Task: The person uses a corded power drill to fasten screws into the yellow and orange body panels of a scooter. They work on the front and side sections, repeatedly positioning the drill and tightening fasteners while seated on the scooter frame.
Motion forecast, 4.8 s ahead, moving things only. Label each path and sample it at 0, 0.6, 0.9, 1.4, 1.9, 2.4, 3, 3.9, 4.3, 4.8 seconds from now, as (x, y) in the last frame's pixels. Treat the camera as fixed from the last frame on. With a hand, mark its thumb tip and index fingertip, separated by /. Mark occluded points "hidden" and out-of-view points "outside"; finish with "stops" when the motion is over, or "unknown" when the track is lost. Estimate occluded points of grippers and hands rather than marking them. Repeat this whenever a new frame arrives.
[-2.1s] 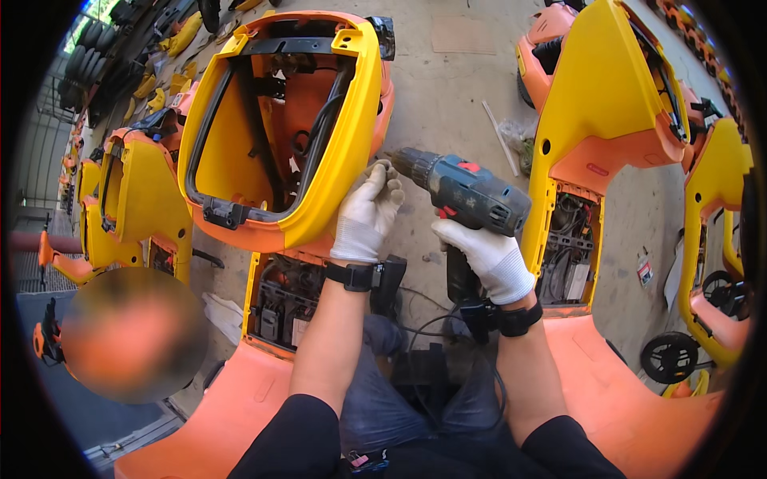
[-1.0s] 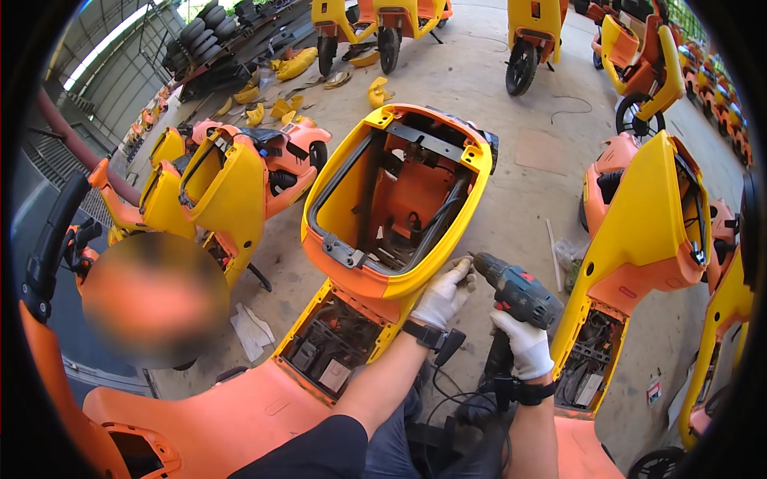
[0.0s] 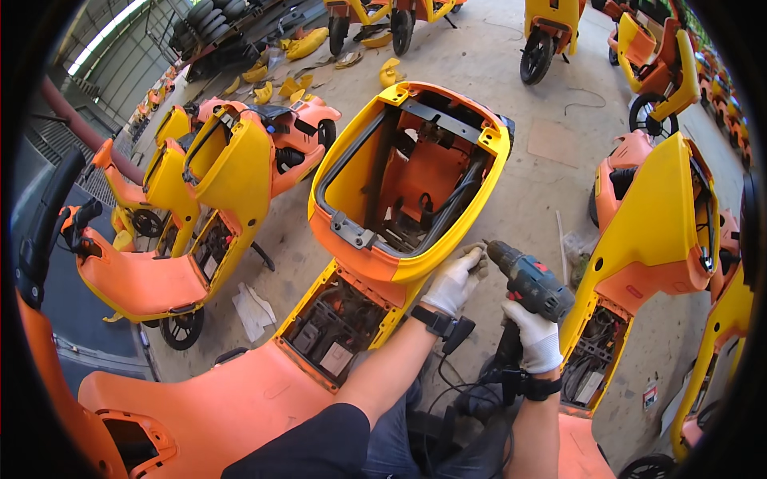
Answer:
right hand: (509, 304)/(512, 299) (523, 314)/(525, 307) (520, 313)/(523, 305) (525, 309)/(525, 306) (521, 310)/(522, 303) stops

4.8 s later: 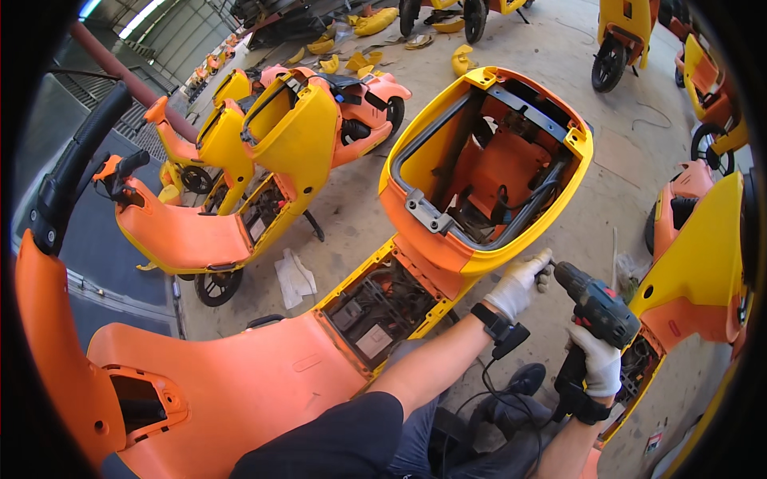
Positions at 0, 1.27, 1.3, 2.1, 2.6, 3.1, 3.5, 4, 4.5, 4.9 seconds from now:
teal and black power drill: (598, 308) (597, 307) (596, 306) (597, 308) (598, 307) (630, 310) (677, 322) (664, 367) (651, 374) (650, 369)
left hand: (546, 250)/(549, 261) (539, 242)/(542, 247) (540, 242)/(542, 246) (533, 233)/(543, 245) (531, 231)/(544, 245) (533, 242)/(543, 248) (544, 256)/(554, 248) (552, 254)/(563, 252) stops
right hand: (576, 329)/(579, 319) (569, 328)/(574, 321) (569, 328)/(573, 320) (568, 327)/(572, 318) (570, 328)/(573, 318) (601, 324)/(603, 311) (658, 329)/(654, 317) (651, 367)/(649, 361) (637, 371)/(634, 371) (635, 367)/(633, 368)

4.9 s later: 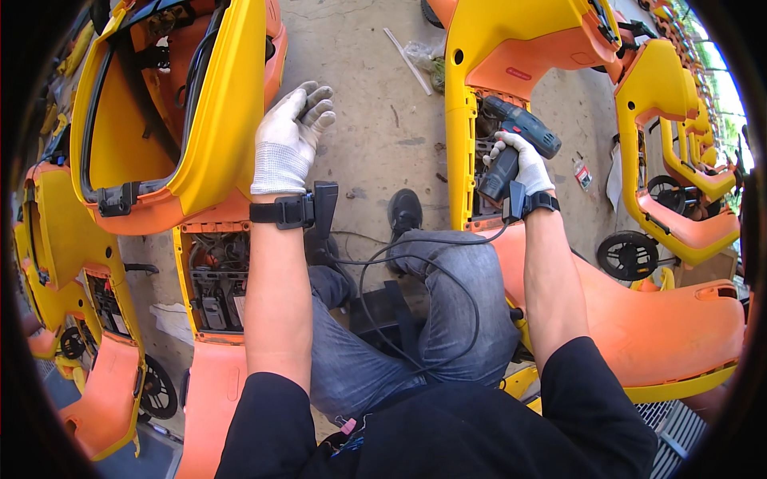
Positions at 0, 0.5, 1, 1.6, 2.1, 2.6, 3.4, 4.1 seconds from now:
teal and black power drill: (523, 127) (520, 126) (520, 108) (507, 72) (507, 72) (506, 72) (488, 101) (409, 118)
right hand: (503, 133)/(501, 136) (500, 131)/(499, 135) (501, 124)/(503, 127) (506, 101)/(515, 105) (514, 105)/(517, 106) (516, 105)/(519, 105) (455, 41)/(449, 34) (367, 143)/(361, 147)

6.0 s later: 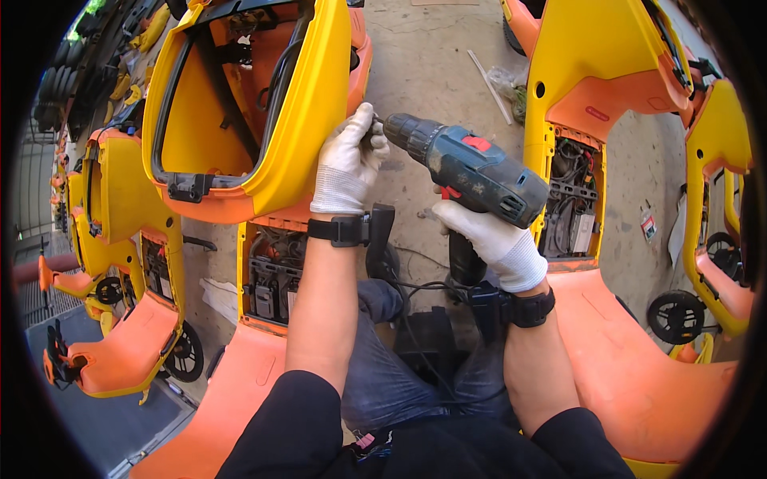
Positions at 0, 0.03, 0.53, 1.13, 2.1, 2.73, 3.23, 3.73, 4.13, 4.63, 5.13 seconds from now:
teal and black power drill: (472, 175) (472, 175) (463, 171) (476, 165) (586, 164) (645, 208) (642, 197) (636, 190) (633, 186) (639, 170) (640, 150)
left hand: (361, 104)/(370, 115) (361, 105)/(370, 116) (352, 107)/(367, 109) (351, 104)/(371, 102) (353, 97)/(394, 102) (358, 96)/(395, 101) (460, 132)/(472, 142) unknown
right hand: (442, 208)/(442, 188) (442, 208)/(442, 189) (432, 206)/(433, 183) (440, 199)/(435, 197) (558, 162)/(548, 151) (632, 183)/(628, 188) (629, 184)/(626, 188) (620, 182)/(618, 188) (617, 179)/(616, 184) (621, 173)/(621, 179) (625, 163)/(625, 169)

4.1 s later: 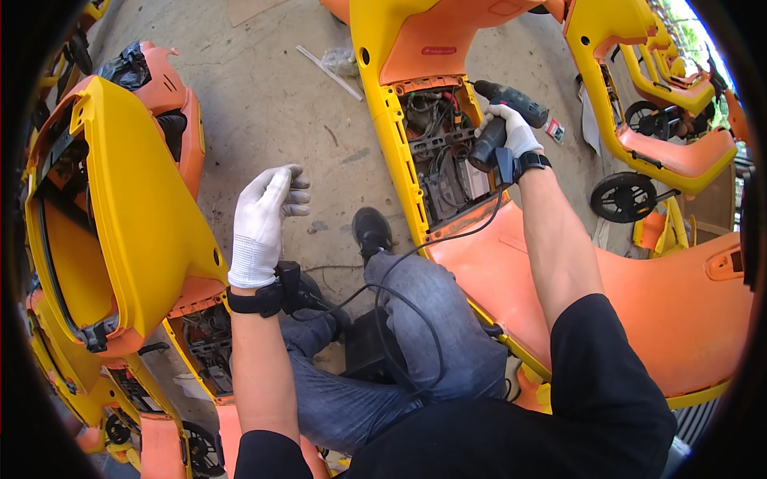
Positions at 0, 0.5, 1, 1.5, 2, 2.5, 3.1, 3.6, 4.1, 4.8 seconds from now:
teal and black power drill: (512, 105) (512, 85) (505, 65) (504, 64) (507, 68) (519, 62) (438, 128) (326, 233) (320, 190) (328, 151)
black plastic scooter storage tub: (374, 347) (374, 347) (374, 347) (374, 347) (374, 347) (374, 347) (374, 347) (392, 357) (373, 361) (329, 284)
right hand: (491, 106)/(491, 112) (492, 98)/(495, 104) (492, 86)/(495, 92) (495, 85)/(501, 91) (497, 90)/(502, 94) (501, 76)/(505, 84) (291, 133)/(298, 131) (272, 170)/(279, 166) (285, 141)/(289, 143) (303, 148)/(305, 153)

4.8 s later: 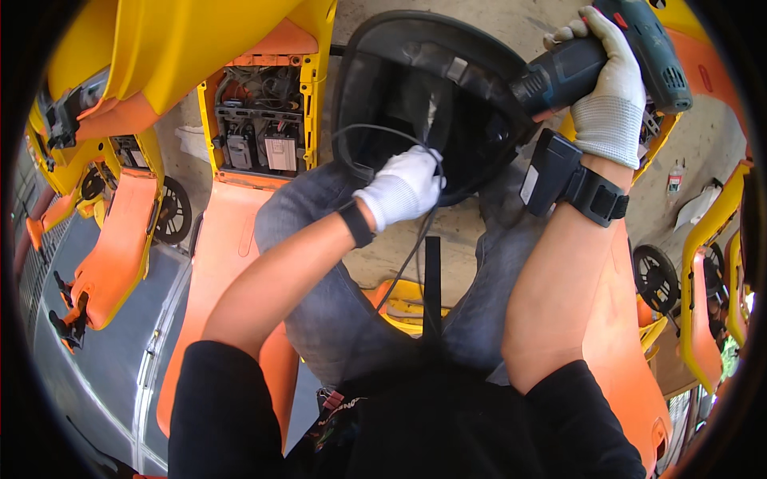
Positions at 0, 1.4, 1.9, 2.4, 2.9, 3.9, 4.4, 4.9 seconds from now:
teal and black power drill: (623, 48) (603, 74) (597, 67) (592, 68) (594, 69) (606, 78) (607, 74) (584, 76)
black plastic scooter storage tub: (425, 108) hidden hidden hidden hidden (395, 128) (416, 116) (417, 125)
right hand: (599, 11)/(593, 15) (572, 56)/(553, 49) (568, 54)/(550, 58) (563, 57)/(546, 58) (567, 54)/(547, 49) (585, 64)/(564, 56) (582, 58)/(564, 52) (557, 95)/(547, 79)

